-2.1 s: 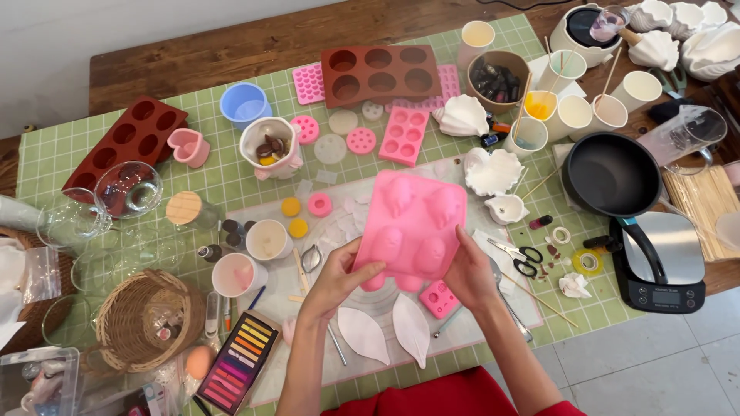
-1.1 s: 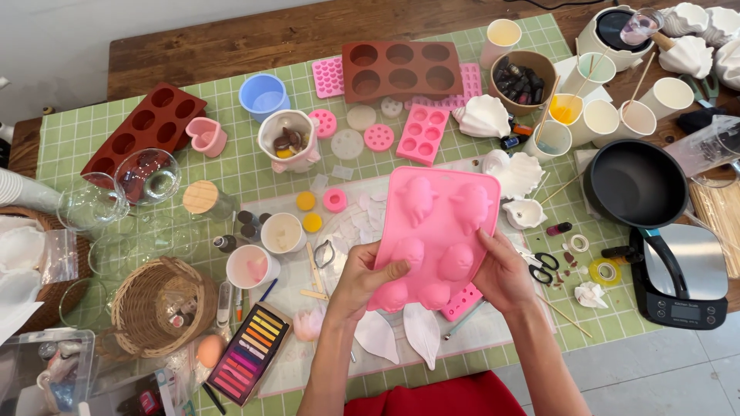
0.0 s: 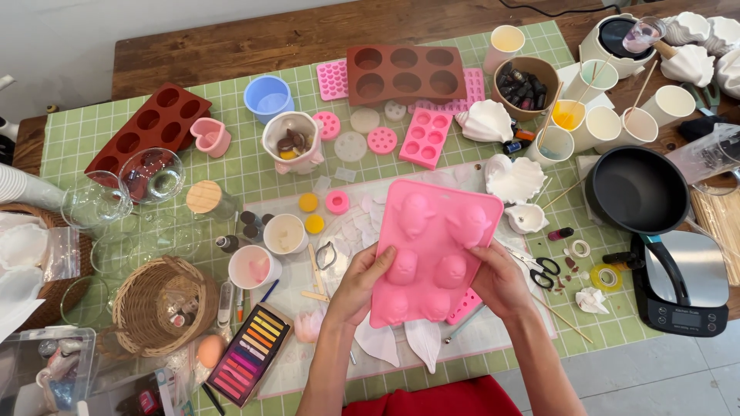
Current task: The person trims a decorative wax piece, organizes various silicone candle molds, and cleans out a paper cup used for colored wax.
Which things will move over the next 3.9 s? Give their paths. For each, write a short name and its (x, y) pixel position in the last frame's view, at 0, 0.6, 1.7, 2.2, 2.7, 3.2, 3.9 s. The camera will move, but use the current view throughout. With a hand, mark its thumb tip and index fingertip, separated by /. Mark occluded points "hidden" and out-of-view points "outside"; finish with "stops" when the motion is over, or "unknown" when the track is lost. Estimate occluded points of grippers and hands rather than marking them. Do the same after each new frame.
large pink silicone mold with animal shapes: (435, 251) (423, 252) (399, 228) (436, 260) (457, 251) (443, 271) (427, 261)
left hand: (391, 251)/(408, 243) (387, 231)/(403, 233) (359, 232)/(389, 228) (488, 304)/(483, 271) (382, 261)/(391, 244) (381, 276)/(386, 271) (367, 277)/(371, 271)
right hand: (476, 244)/(457, 223) (467, 246)/(447, 238) (476, 241)/(454, 222) (486, 272)/(470, 264) (505, 242)/(473, 227) (515, 250)/(476, 240) (486, 242)/(470, 241)

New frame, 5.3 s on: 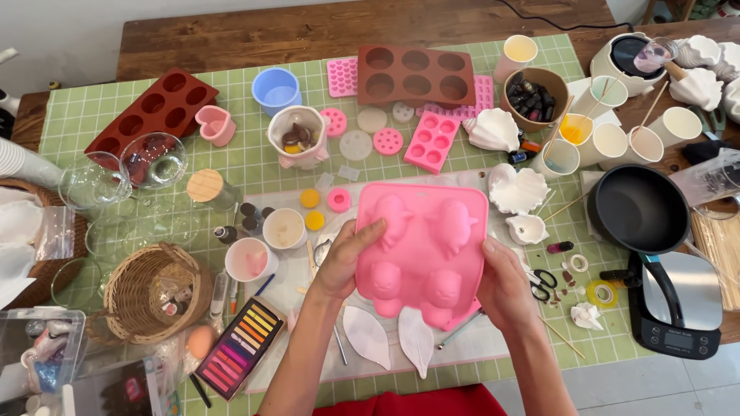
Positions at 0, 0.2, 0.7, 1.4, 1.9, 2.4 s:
large pink silicone mold with animal shapes: (421, 247) (424, 237) (411, 236) (385, 285) (400, 271) (414, 274)
left hand: (380, 223)/(396, 220) (366, 203)/(397, 218) (356, 179)/(397, 189) (381, 276)/(386, 262) (406, 256)/(415, 250) (436, 301)/(434, 275)
right hand: (488, 243)/(460, 234) (488, 249)/(456, 234) (468, 259)/(440, 247) (428, 294)/(416, 289) (425, 305)/(420, 297) (481, 263)/(463, 267)

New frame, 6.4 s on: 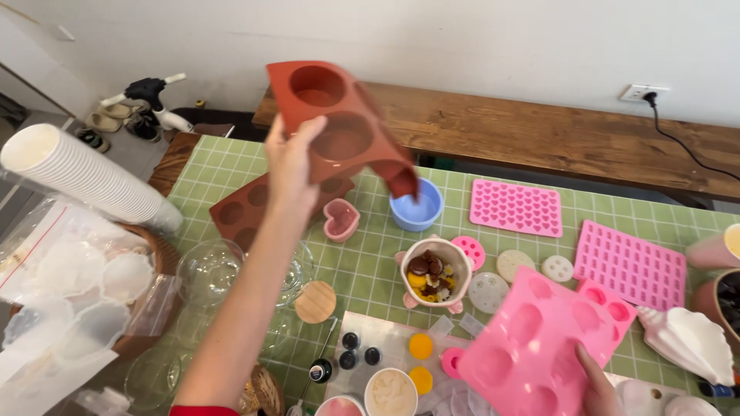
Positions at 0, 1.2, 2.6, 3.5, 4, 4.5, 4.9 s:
large pink silicone mold with animal shapes: (543, 347) (662, 367) (587, 297) (564, 325) (557, 318) (521, 319) (565, 220)
brown six-cavity silicone mold: (341, 125) (689, 264) (408, 132) (370, 205) (386, 189) stops
round blue silicone mold: (416, 205) (382, 232) (337, 265) stops
left hand: (324, 119)/(312, 97) (376, 250)/(375, 250) (404, 121)/(378, 97) (330, 190)/(310, 186) (429, 256)/(429, 243) (484, 300)/(488, 293) (525, 205)/(529, 195)
right hand: (593, 381)/(551, 355) outside/(732, 301) (614, 291)/(606, 277) (588, 318)/(578, 306) (576, 325)/(569, 308) outside/(587, 409) outside

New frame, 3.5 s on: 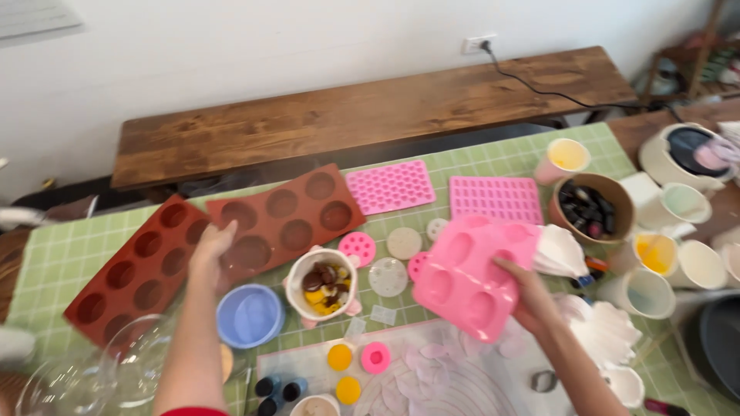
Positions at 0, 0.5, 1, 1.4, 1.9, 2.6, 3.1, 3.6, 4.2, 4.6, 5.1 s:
large pink silicone mold with animal shapes: (476, 275) (468, 271) (431, 285) (440, 182) (465, 165) (494, 199) stops
brown six-cavity silicone mold: (284, 222) (289, 203) stops
paper cup with teal wax: (679, 207) (679, 207) (679, 207) (679, 207) (679, 207) (628, 203) (648, 149) outside outside outside outside
pair of thin wooden stir sticks: hidden hidden hidden hidden (598, 163) (581, 210) (586, 176) (687, 291) (714, 389) outside outside
left hand: (235, 221)/(214, 224) (347, 255)/(344, 243) (403, 280)/(407, 270) (415, 178)/(417, 167) (453, 175)/(446, 154) (593, 190)/(587, 178) (590, 136)/(586, 129) outside/(733, 223) outside outside outside
right hand: (496, 260)/(488, 251) (489, 270)/(481, 256) (546, 347)/(517, 338) (638, 388)/(615, 380) outside/(716, 338) (724, 339)/(698, 331) (734, 345)/(707, 334) outside outside/(733, 368) outside outside

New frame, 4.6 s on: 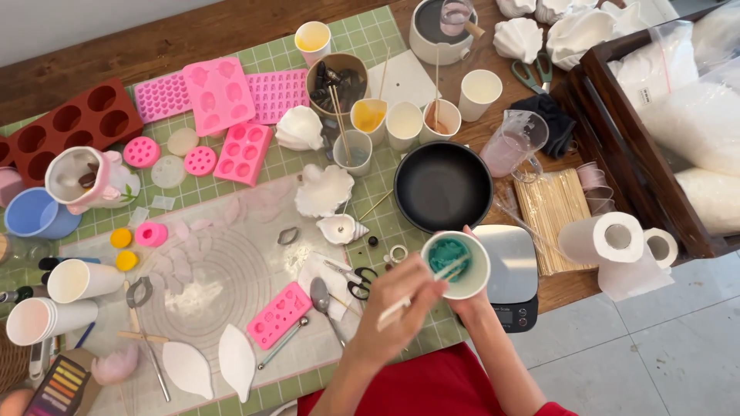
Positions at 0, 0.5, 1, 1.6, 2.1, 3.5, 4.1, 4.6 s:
paper cup with teal wax: (454, 265) (464, 277) (463, 281) (454, 285) (455, 280) (506, 233) (503, 240) (465, 251)
pair of thin wooden stir sticks: (421, 290) (408, 326) (394, 316) (361, 303) (361, 283) (368, 283) (380, 261) (342, 312)
left hand: (444, 287)/(431, 292) (462, 344)/(426, 317) (445, 311)/(422, 295) (416, 265)/(408, 277) (412, 239)/(414, 260) (395, 280)/(393, 276) (385, 285)/(392, 270) (391, 260)/(390, 252)
right hand: (468, 231)/(442, 239) (473, 224)/(451, 239) (466, 231)/(451, 247) (456, 231)/(444, 248) (456, 232)/(453, 246) (504, 227)/(479, 220) (504, 230)/(479, 224) (484, 234)/(465, 230)

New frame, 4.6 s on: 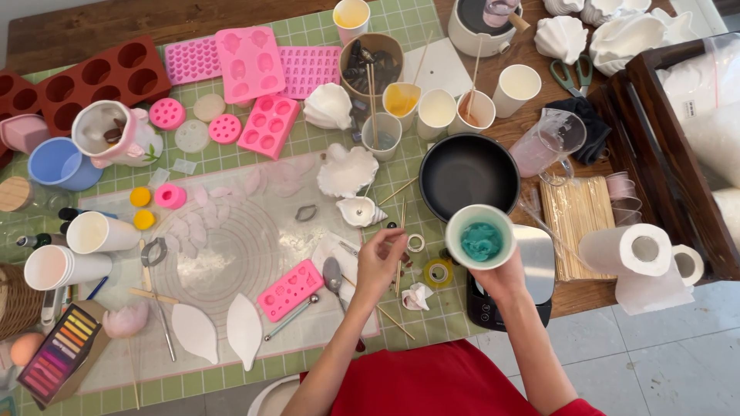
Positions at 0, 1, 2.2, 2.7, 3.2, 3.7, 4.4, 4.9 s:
paper cup with teal wax: (481, 238) (358, 213) (395, 220) (401, 225) (404, 236) (394, 226) (360, 225) (371, 230)
black-handled scissors: (350, 248) (362, 267) (416, 276) (417, 274) (418, 271) (402, 270) (383, 282) (387, 282)
left hand: (405, 240)/(404, 233) (332, 225)/(327, 236) (389, 253)/(391, 251) (398, 261)/(398, 258) (403, 274)/(404, 268) (384, 256)/(383, 256) (342, 234)/(333, 243) (352, 239)/(343, 247)
right hand: (501, 223)/(481, 218) (370, 272)/(380, 262) (418, 270)/(425, 297) (424, 259)/(422, 294) (418, 259)/(425, 290) (410, 254)/(402, 289) (379, 299)/(402, 276) (394, 288)/(397, 270)

